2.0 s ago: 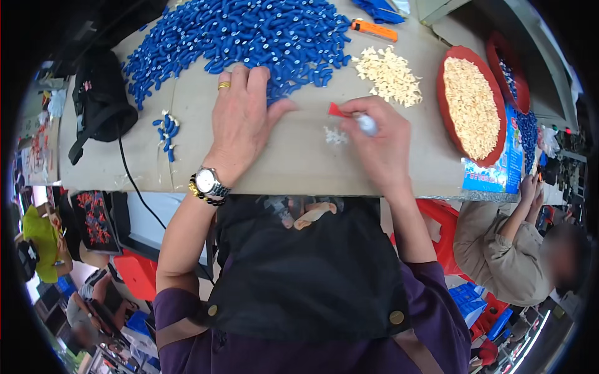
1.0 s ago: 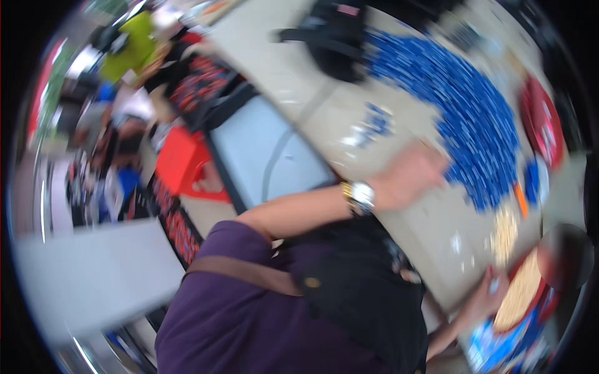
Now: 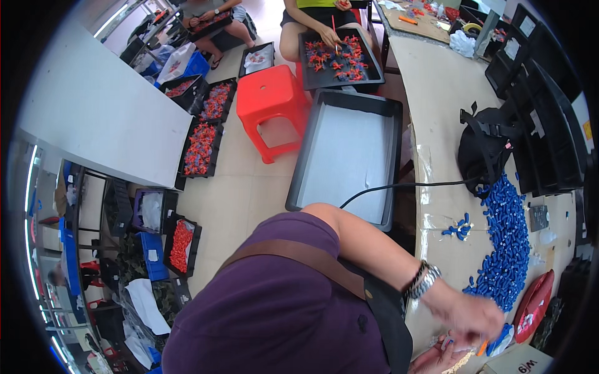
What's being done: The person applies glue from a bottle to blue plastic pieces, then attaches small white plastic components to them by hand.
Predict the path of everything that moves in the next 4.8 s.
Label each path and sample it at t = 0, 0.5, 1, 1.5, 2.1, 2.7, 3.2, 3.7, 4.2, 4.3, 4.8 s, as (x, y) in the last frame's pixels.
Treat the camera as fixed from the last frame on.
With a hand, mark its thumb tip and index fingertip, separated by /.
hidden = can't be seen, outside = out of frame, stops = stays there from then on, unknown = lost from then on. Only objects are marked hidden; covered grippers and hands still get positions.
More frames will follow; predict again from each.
small glue bottle: (460, 349) (458, 339) (457, 338) (460, 337) (456, 338) (456, 341) (450, 344) (450, 351) (451, 360) (448, 363) (437, 364)
left hand: (488, 338)/(481, 340) outside outside outside outside outside unknown
right hand: (460, 348)/(474, 345) (451, 330)/(464, 327) (449, 327)/(465, 323) (448, 331)/(465, 326) (450, 333)/(463, 328) (448, 335)/(464, 330) (447, 337)/(463, 335) (454, 346)/(463, 344) (447, 359)/(463, 353) (446, 363)/(459, 361) (434, 362)/(443, 366)

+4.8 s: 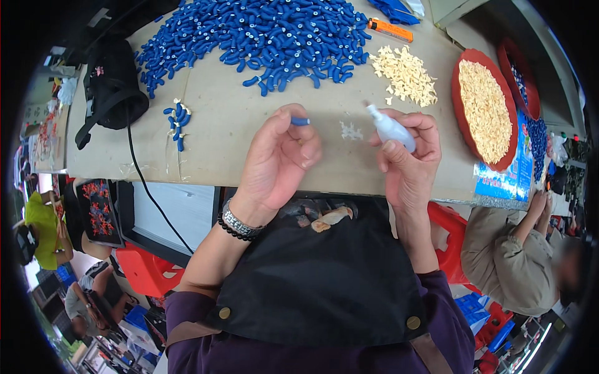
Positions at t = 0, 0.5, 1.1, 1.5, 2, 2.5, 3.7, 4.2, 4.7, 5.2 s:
small glue bottle: (393, 131) (399, 140) (391, 152) (385, 152) (385, 153) (382, 152) (419, 132) (415, 131) (406, 124) (397, 104)
curved blue plastic piece: (299, 122) (311, 128) (314, 131) (313, 130) (313, 132) hidden (308, 134) stops
small cream plastic component: hidden hidden hidden hidden hidden hidden (389, 130) (391, 125) (383, 129) (375, 134)
left hand: (284, 107)/(302, 112) (299, 120)/(317, 120) (308, 129)/(319, 126) stops
right hand: (386, 139)/(402, 118) (406, 146)/(407, 129) (389, 157)/(401, 142) (381, 154)/(393, 141) (379, 156)/(392, 143) (376, 155)/(387, 141) (399, 137)/(401, 126) (401, 127)/(406, 125) (386, 128)/(391, 117) (396, 103)/(395, 100)

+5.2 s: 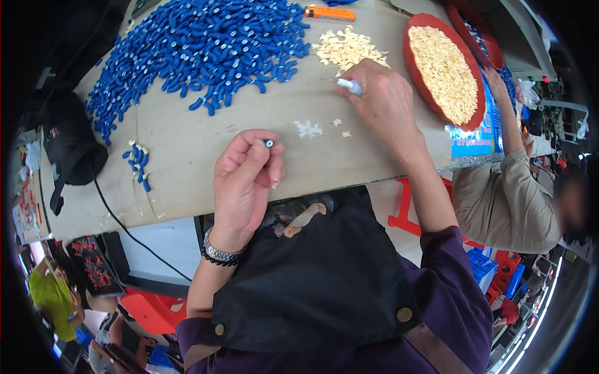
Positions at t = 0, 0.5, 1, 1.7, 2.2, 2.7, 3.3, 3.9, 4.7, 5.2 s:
small glue bottle: (353, 87) (348, 116) (340, 125) (328, 135) stops
curved blue plastic piece: (268, 143) (273, 141) (275, 142) (272, 149) (272, 150) (276, 149) (277, 149) (280, 150) (278, 146) (275, 147)
small cream plastic component: (339, 74) (298, 133) (297, 137) (291, 146) stops
left hand: (260, 140)/(274, 137) (263, 138)/(276, 135) (262, 140)/(282, 141) (255, 142)/(277, 148) (266, 146)/(276, 140) (271, 148)/(276, 141) (272, 153)/(273, 143) (278, 156)/(272, 148) (279, 152)/(276, 138) (273, 150)/(272, 139)
right hand: (352, 86)/(350, 83) (306, 130)/(306, 127) (303, 133)/(303, 133) (297, 140)/(298, 144) (297, 144)/(299, 146) unknown

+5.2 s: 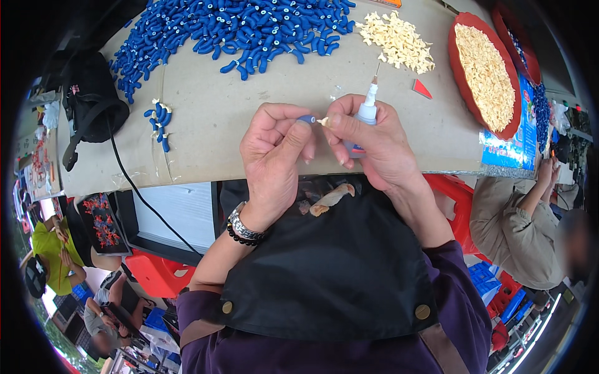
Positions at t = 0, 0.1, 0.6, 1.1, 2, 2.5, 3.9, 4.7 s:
small glue bottle: (366, 115) (365, 114) (362, 114) (361, 115) (366, 116) (369, 124) (435, 105) (383, 110)
curved blue plastic piece: (307, 120) (307, 120) (308, 123) (314, 124) (309, 120) (316, 127) (209, 101) (209, 101)
small cream plastic component: (323, 122) (322, 121) (320, 123) (321, 124) (318, 123) (322, 130) (219, 96) (219, 96)
curved blue plastic piece: hidden hidden hidden hidden hidden hidden (302, 60) (300, 111)
left hand: (304, 123)/(304, 112) (304, 125)/(304, 112) (306, 127)/(302, 116) (308, 127)/(304, 123) (301, 122)/(302, 106) (309, 122)/(315, 115) (305, 65)/(291, 64) (295, 110)/(307, 112)
right hand: (331, 116)/(330, 123) (330, 116)/(328, 121) (327, 118)/(326, 124) (327, 119)/(326, 125) (326, 118)/(328, 121) (326, 125)/(331, 125) (399, 94)/(402, 83) (365, 125)/(364, 96)

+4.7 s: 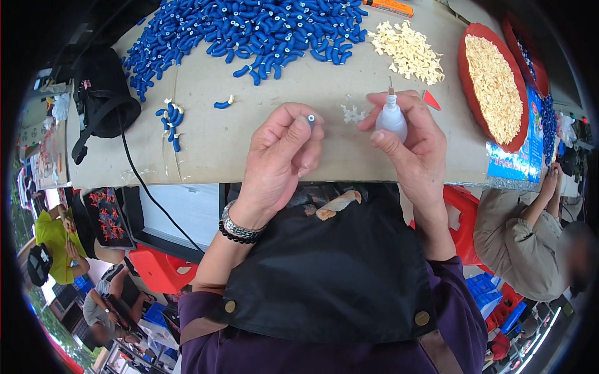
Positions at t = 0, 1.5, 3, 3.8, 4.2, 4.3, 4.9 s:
small glue bottle: (391, 121) (382, 128) (381, 129) (406, 118) (394, 113) (405, 110) (372, 109)
right hand: (374, 135)/(373, 106) (384, 135)/(389, 120) (383, 135)/(389, 124) (390, 120)/(395, 110) (389, 111)/(390, 108) (390, 109)/(390, 104) (356, 106)/(359, 94)

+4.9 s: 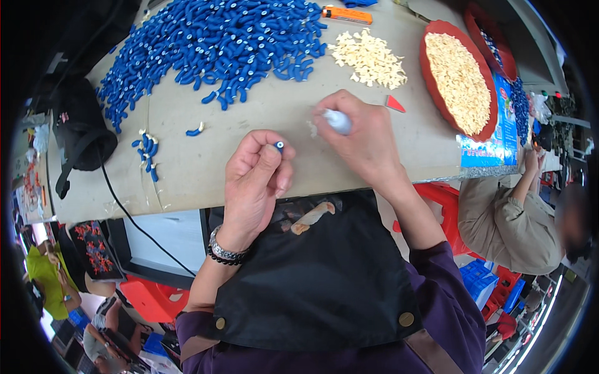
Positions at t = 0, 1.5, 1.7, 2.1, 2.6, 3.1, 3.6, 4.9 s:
small glue bottle: (338, 122) (337, 128) (336, 128) (334, 130) (334, 132) (333, 131) (333, 132) (392, 111)
curved blue plastic piece: (279, 146) (285, 146) (287, 147) (288, 148) (289, 151) (290, 151) (292, 152) hidden
left hand: (272, 144)/(281, 144) (280, 146)/(286, 143) (283, 148)/(287, 143) (285, 149)/(287, 146) (286, 156)/(283, 151) (289, 156)/(285, 150) (290, 158)/(286, 151) (204, 113)/(204, 89)
right hand: (322, 120)/(324, 108) (304, 138)/(304, 138) (302, 138)/(304, 139) (303, 138)/(305, 140) (304, 139)/(308, 141) (302, 142)/(309, 144) (303, 143)/(310, 145) (361, 108)/(360, 99)

